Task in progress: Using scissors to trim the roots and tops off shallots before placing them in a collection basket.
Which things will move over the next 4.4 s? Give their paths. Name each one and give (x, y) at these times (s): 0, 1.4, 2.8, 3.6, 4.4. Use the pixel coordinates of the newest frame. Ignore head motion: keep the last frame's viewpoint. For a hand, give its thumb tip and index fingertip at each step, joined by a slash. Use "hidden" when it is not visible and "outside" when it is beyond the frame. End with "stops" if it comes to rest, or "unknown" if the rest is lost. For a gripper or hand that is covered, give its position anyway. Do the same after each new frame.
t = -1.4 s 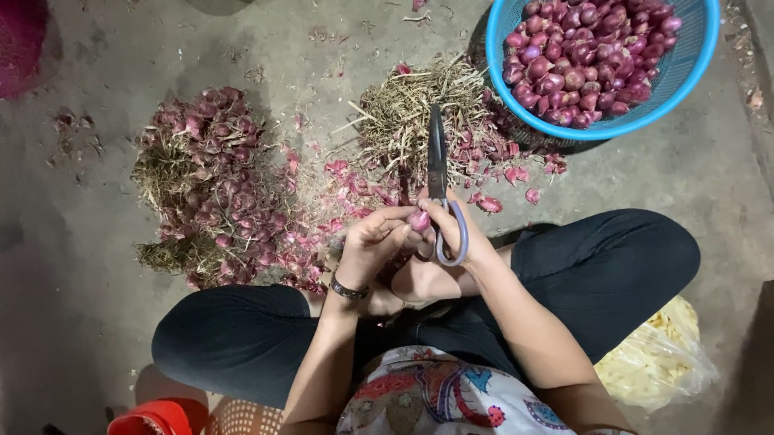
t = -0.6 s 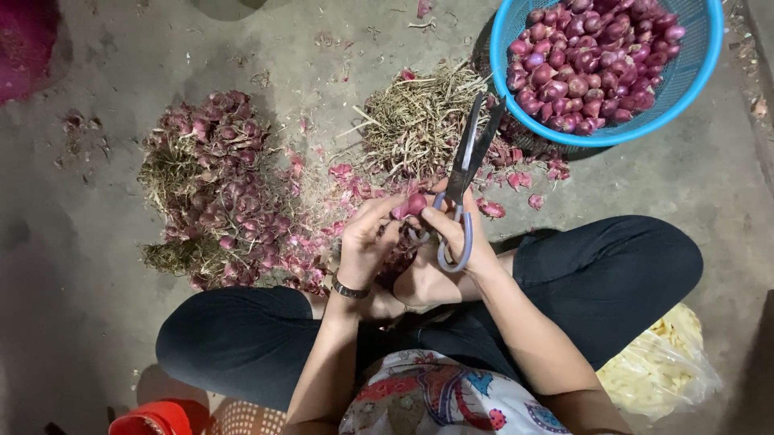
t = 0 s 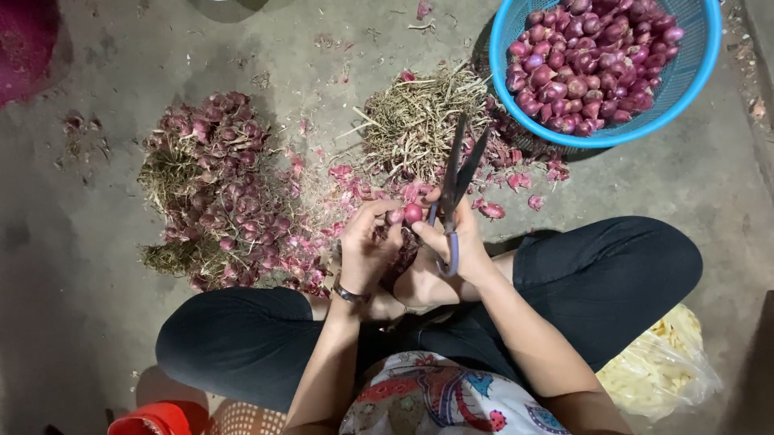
scissors with purple handles: (450, 199) (426, 225) (440, 214) (450, 205) (455, 205)
small pale purple shallot: (412, 214) (383, 204) (414, 225) (417, 225) (420, 230)
small red shallot: (394, 216) hidden (392, 236) stops
left hand: (399, 222)/(399, 201) (375, 203)/(375, 194) (423, 236)/(415, 217) (420, 233)/(428, 216) (418, 234)/(417, 217)
right hand: (417, 226)/(436, 195) (415, 246)/(424, 217) (426, 230)/(433, 201) (429, 230)/(437, 202) (425, 225)/(442, 199)

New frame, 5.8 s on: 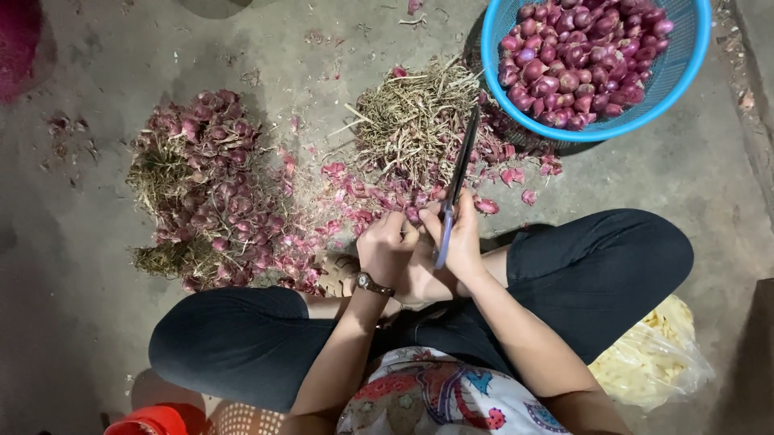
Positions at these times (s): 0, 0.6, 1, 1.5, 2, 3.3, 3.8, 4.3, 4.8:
scissors with purple handles: (452, 197) (462, 191) (435, 213) (450, 197) (458, 209) (425, 217) (432, 216) (441, 174) (448, 150)
small pale purple shallot: (412, 214) (416, 217) (408, 219) (404, 219) (449, 111) hidden hidden hidden hidden
small red shallot: (396, 238) (397, 241) (386, 233) (395, 241) (428, 158) hidden hidden hidden hidden
left hand: (401, 222)/(403, 229) (395, 212)/(404, 202) (414, 225)/(408, 213) (395, 215)/(403, 192) (425, 127)/(421, 107) (385, 194)/(375, 182) (393, 198)/(381, 187) (431, 197)/(434, 191) (424, 160)/(406, 150)
right hand: (424, 211)/(442, 193) (434, 208)/(442, 192) (420, 225)/(432, 199) (431, 219)/(439, 193) (434, 223)/(460, 197) (415, 242)/(426, 210) (428, 234)/(435, 218) (448, 189)/(452, 179) (446, 163)/(452, 155)

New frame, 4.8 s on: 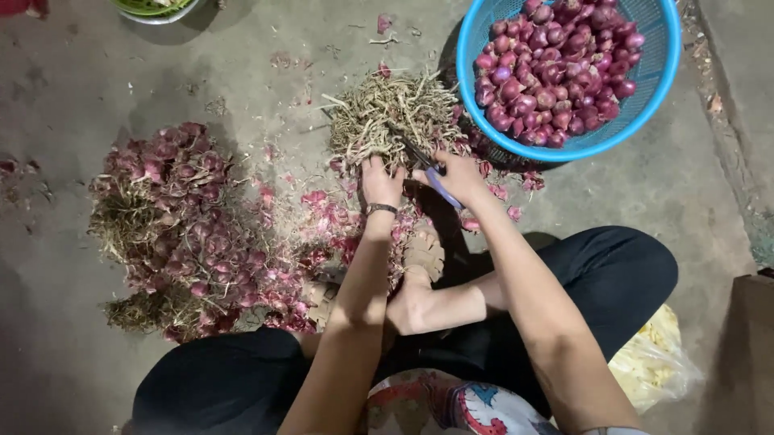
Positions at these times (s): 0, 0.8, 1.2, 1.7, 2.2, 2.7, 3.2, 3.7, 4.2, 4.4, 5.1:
scissors with purple handles: (426, 164) (403, 216) (417, 206) (406, 228) (406, 226) (408, 226) (436, 204) (431, 213) (433, 207) (433, 210) (419, 208)
small pink shallot: hidden hidden (355, 187) (356, 206) (363, 204) (364, 200) (402, 229) (406, 236) (404, 234) (396, 230) hidden
left hand: (402, 173)/(383, 163) (370, 203)/(364, 193) (357, 188)/(350, 176) (359, 208)/(350, 198) (361, 209)/(353, 196) (367, 212)/(355, 190) (404, 240)/(397, 214) (414, 246)/(408, 219) (400, 241)/(400, 217) (404, 238)/(399, 213) (419, 215)/(420, 222)
right hand: (425, 179)/(430, 169) (398, 225)/(414, 221) (409, 226)/(420, 205) (399, 253)/(413, 219) (401, 253)/(414, 228) (405, 252)/(414, 228) (410, 233)/(422, 202) (417, 231)/(422, 207) (415, 231)/(422, 207) (414, 230)/(422, 207) (426, 234)/(426, 215)

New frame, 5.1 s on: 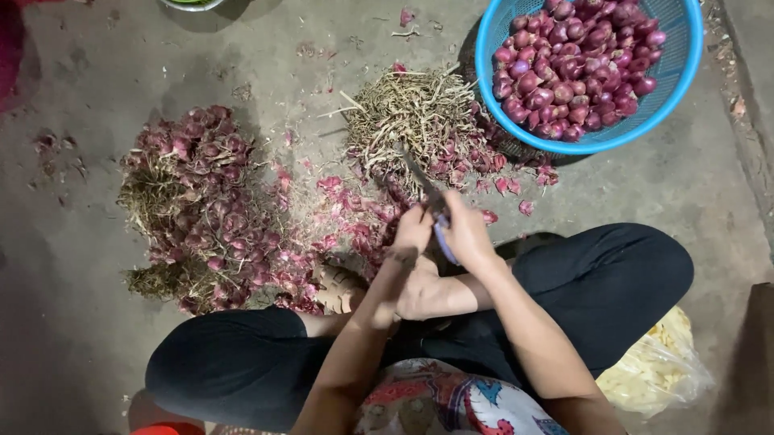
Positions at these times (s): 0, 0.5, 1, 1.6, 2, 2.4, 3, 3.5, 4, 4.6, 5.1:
scissors with purple handles: (433, 197) (518, 209) (436, 207) (438, 221) (421, 223) (433, 190) (449, 192) (430, 201) (453, 202) (425, 224) (420, 222)
double-bulbed purple shallot: hidden hidden hidden hidden hidden (407, 213) (411, 214) (414, 223) (391, 206) (365, 197) (378, 198)
left hand: (433, 208)/(433, 216) (400, 191)/(398, 185) (401, 215)/(397, 217) (399, 212)/(388, 202) (395, 217)/(385, 204) (412, 226)/(403, 193) (406, 226)/(405, 202) (414, 230)/(415, 206) (380, 213)/(381, 189) (356, 198)/(356, 183) (369, 205)/(366, 190)
right hand: (438, 222)/(439, 204) (507, 201)/(519, 185) (439, 219)/(446, 211) (440, 232)/(449, 223) (421, 235)/(428, 226) (411, 214)/(423, 194) (422, 223)/(434, 191) (425, 228)/(428, 196) (429, 222)/(446, 192) (420, 252)/(426, 214) (414, 245)/(423, 217)

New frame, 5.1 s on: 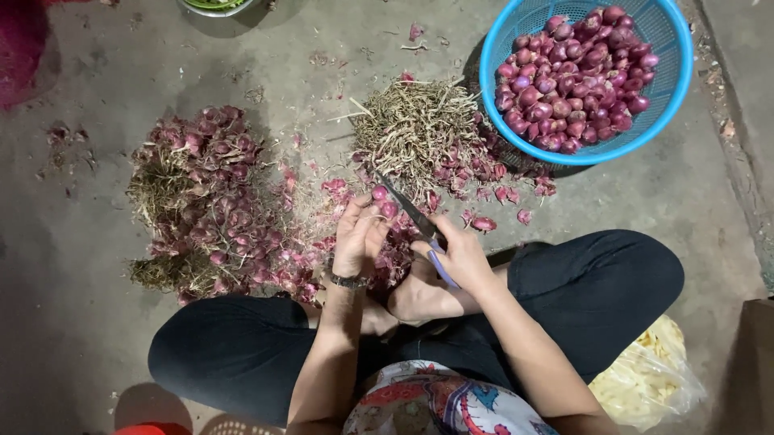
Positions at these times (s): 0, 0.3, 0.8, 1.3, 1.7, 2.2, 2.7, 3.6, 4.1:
scissors with purple handles: (423, 226) (424, 228) (431, 243) (429, 249) (437, 242) (433, 243) (444, 229) (444, 219) (428, 221)
double-bulbed purple shallot: (383, 201) (377, 199) (366, 191) (365, 191) (359, 190) (379, 197) (438, 158) hidden hidden
left hand: (374, 207)/(372, 192) (369, 204)/(368, 187) (359, 197)/(352, 174) (373, 197)/(362, 178) (357, 197)/(353, 178) (375, 206)/(375, 189) (424, 171)/(413, 142) (387, 192)/(385, 185) (397, 202)/(393, 191)
right hand: (416, 248)/(425, 221) (418, 252)/(425, 227) (425, 268)/(431, 237) (425, 269)/(431, 256) (435, 266)/(437, 239) (429, 267)/(438, 245) (447, 246)/(453, 238) (442, 223)/(454, 230) (421, 228)/(430, 223)

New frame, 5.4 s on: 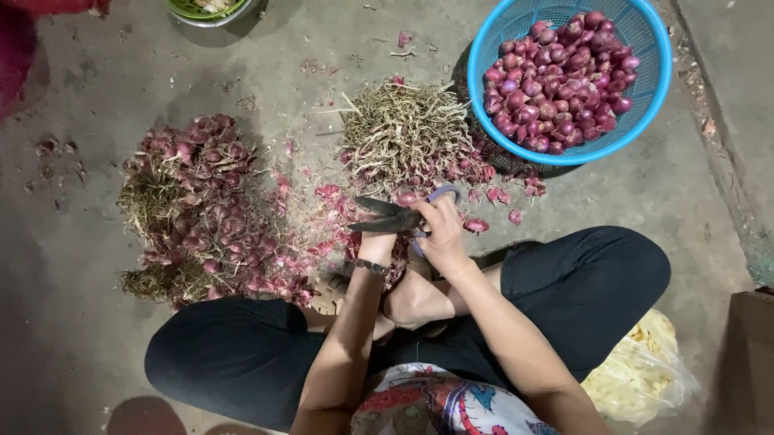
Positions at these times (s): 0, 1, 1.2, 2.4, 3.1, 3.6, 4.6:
scissors with purple handles: (409, 219) (435, 205) (426, 207) (465, 186) (444, 199) (422, 212) (482, 199)
round red shallot: (406, 199) (410, 201) (405, 202) (421, 206) (419, 206) (369, 180) hidden
left hand: (404, 211)/(406, 209) (400, 207)/(401, 200) (398, 209)/(400, 205) (414, 220)/(415, 199) (408, 216)/(405, 198) (363, 189)/(361, 184) (426, 178)/(426, 177)
right hand: (415, 216)/(412, 202) (418, 217)/(441, 192) (415, 217)/(434, 195) (437, 205)/(448, 185) (414, 219)/(433, 188) (408, 237)/(427, 205) (471, 199)/(475, 206)

